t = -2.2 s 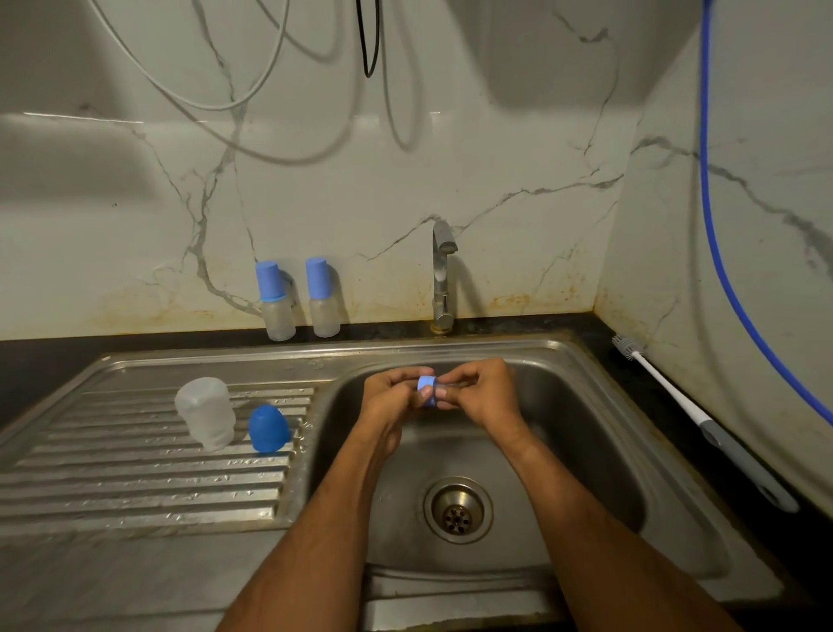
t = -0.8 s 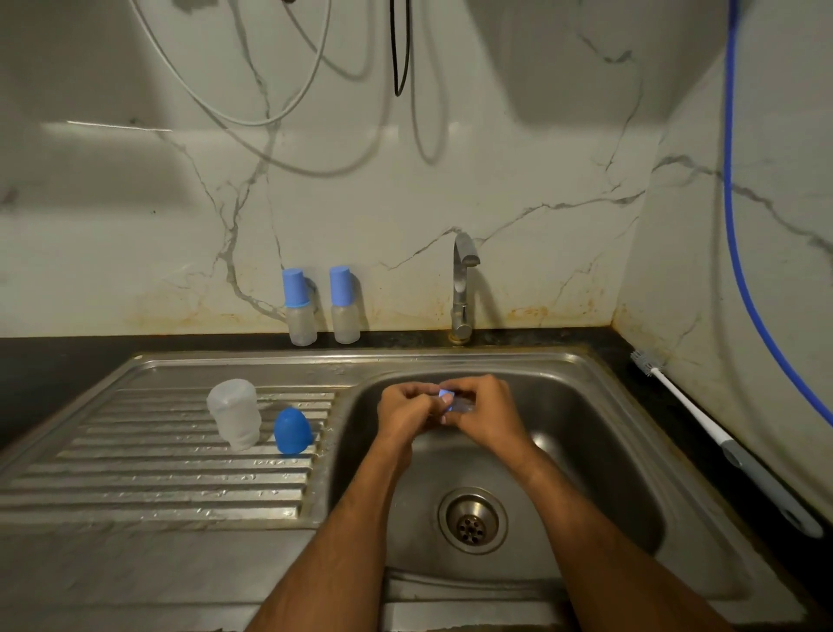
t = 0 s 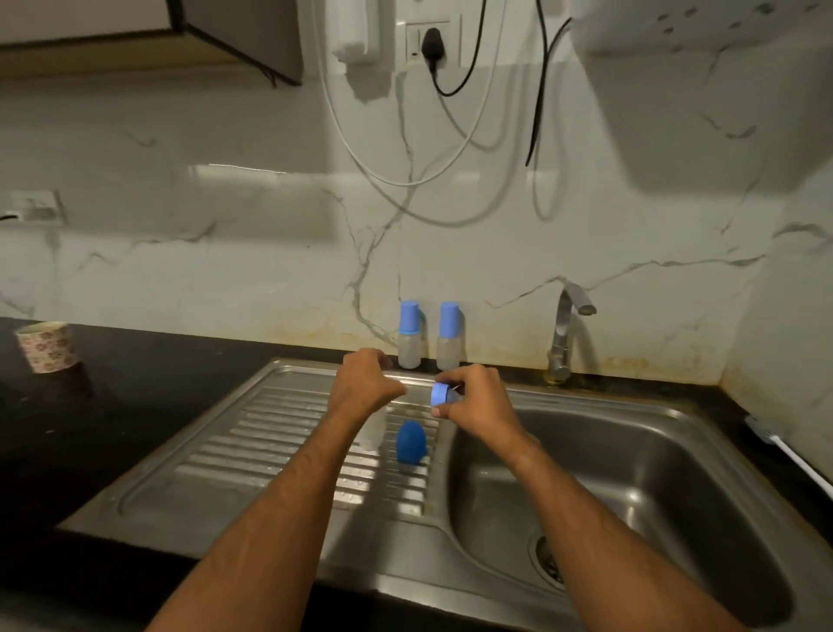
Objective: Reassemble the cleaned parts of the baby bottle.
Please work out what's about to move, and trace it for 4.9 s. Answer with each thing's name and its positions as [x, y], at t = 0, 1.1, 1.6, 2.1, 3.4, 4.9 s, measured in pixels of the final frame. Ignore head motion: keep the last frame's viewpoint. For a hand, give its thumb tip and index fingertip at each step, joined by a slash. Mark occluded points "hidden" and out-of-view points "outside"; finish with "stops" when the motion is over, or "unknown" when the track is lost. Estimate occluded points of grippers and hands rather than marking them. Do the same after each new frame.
light blue collar ring with clear nipple: [442, 395] [512, 341] [609, 436] [579, 389] [528, 388] [521, 384]
clear baby bottle body: [371, 427] [409, 327] [520, 411] [535, 418] [521, 416] [517, 412]
left hand: [406, 388]/[389, 367] [413, 318]/[404, 326] [528, 404]/[494, 394] [548, 445]/[530, 413] [546, 432]/[528, 405] [541, 424]/[528, 402]
right hand: [431, 410]/[437, 374] [512, 352]/[514, 335] [605, 449]/[610, 436] [577, 407]/[577, 376] [517, 403]/[529, 370] [520, 399]/[512, 370]

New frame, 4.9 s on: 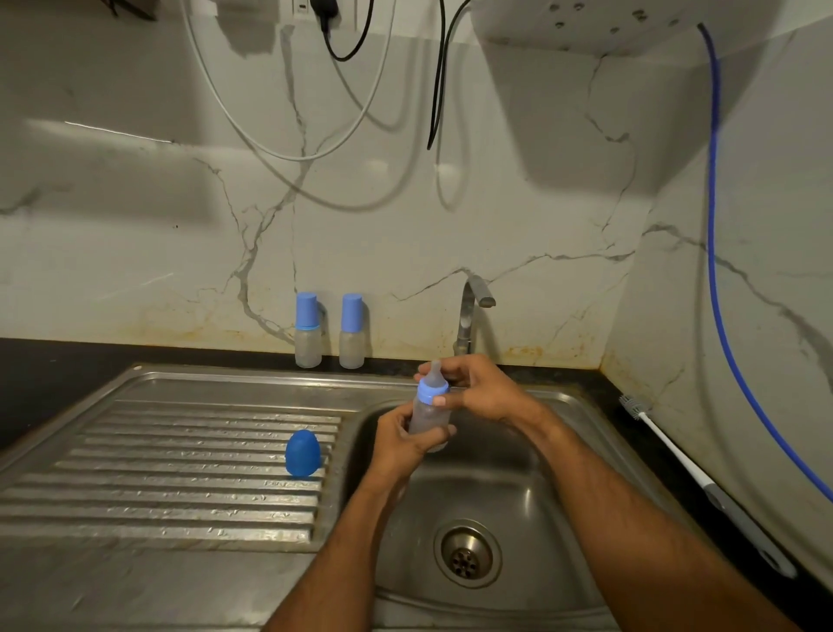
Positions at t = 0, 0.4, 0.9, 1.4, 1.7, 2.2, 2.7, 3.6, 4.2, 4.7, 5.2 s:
light blue collar ring with clear nipple: [433, 387] [432, 381] [425, 385] [351, 363] [267, 373] [214, 394] [271, 386] [363, 395] [354, 400] [354, 399] [348, 402]
clear baby bottle body: [428, 418] [420, 411] [415, 413] [347, 389] [265, 401] [211, 424] [271, 413] [361, 420] [354, 418] [351, 418] [346, 420]
dark blue dome bottle cap: [302, 453] [302, 453] [302, 453] [302, 453] [302, 453] [289, 451] [348, 399] [378, 362] [351, 383] [346, 383] [339, 386]
left hand: [453, 428]/[441, 405] [446, 419]/[429, 401] [430, 421]/[407, 403] [374, 395]/[349, 373] [298, 405]/[267, 385] [243, 429]/[212, 407] [300, 418]/[270, 399] [380, 426]/[359, 405] [375, 421]/[353, 396] [373, 419]/[351, 395] [369, 418]/[343, 388]
right hand: [432, 403]/[424, 373] [420, 386]/[431, 369] [410, 392]/[423, 378] [383, 361]/[394, 380] [322, 422]/[340, 408] [284, 466]/[291, 433] [349, 402]/[347, 380] [388, 382]/[370, 346] [355, 391]/[340, 362] [324, 380]/[365, 355] [316, 390]/[363, 379]

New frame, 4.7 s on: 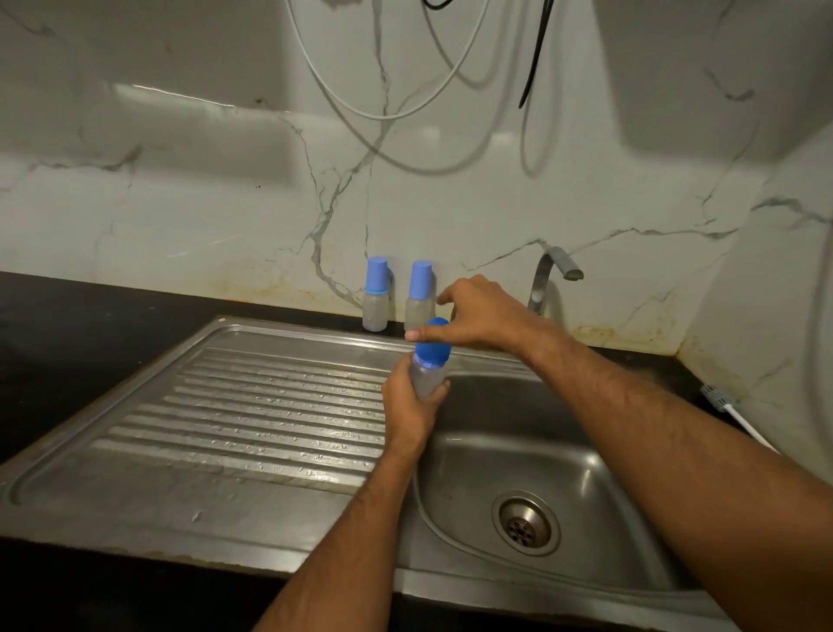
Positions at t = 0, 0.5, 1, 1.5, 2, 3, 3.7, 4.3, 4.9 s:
light blue collar ring with clear nipple: [429, 360] [423, 362] [425, 363] [415, 360] [416, 366] [408, 354] [367, 310] [342, 272] [322, 279]
clear baby bottle body: [426, 378] [420, 379] [423, 379] [413, 376] [416, 382] [405, 371] [365, 324] [340, 286] [319, 289]
dark blue dome bottle cap: [433, 341] [427, 344] [429, 343] [421, 339] [419, 346] [411, 332] [368, 285] [342, 245] [322, 255]
left hand: [448, 381]/[427, 356] [444, 379]/[419, 348] [443, 380]/[422, 354] [437, 380]/[416, 356] [437, 382]/[417, 360] [432, 373]/[409, 351] [389, 331]/[367, 313] [351, 295]/[329, 269] [327, 294]/[316, 275]
right hand: [409, 337]/[444, 317] [400, 347]/[443, 340] [421, 349]/[427, 326] [426, 344]/[410, 309] [419, 348]/[419, 325] [412, 363]/[424, 330] [371, 331]/[378, 312] [341, 285]/[350, 271] [318, 283]/[326, 270]

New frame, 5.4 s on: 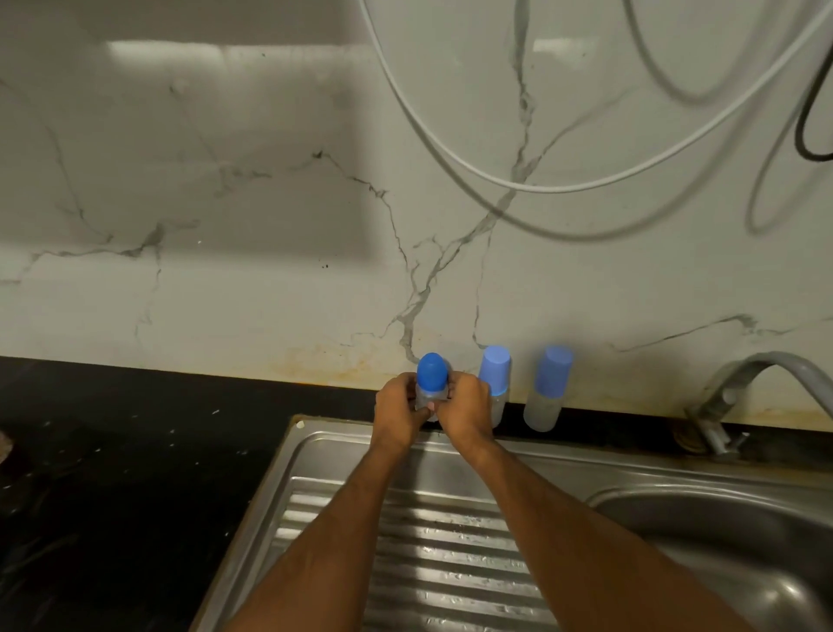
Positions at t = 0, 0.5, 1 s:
left hand: [434, 407]/[422, 381] [432, 409]/[422, 385] [401, 387]/[388, 365]
right hand: [434, 401]/[434, 392] [436, 404]/[436, 402] [436, 385]/[444, 384]

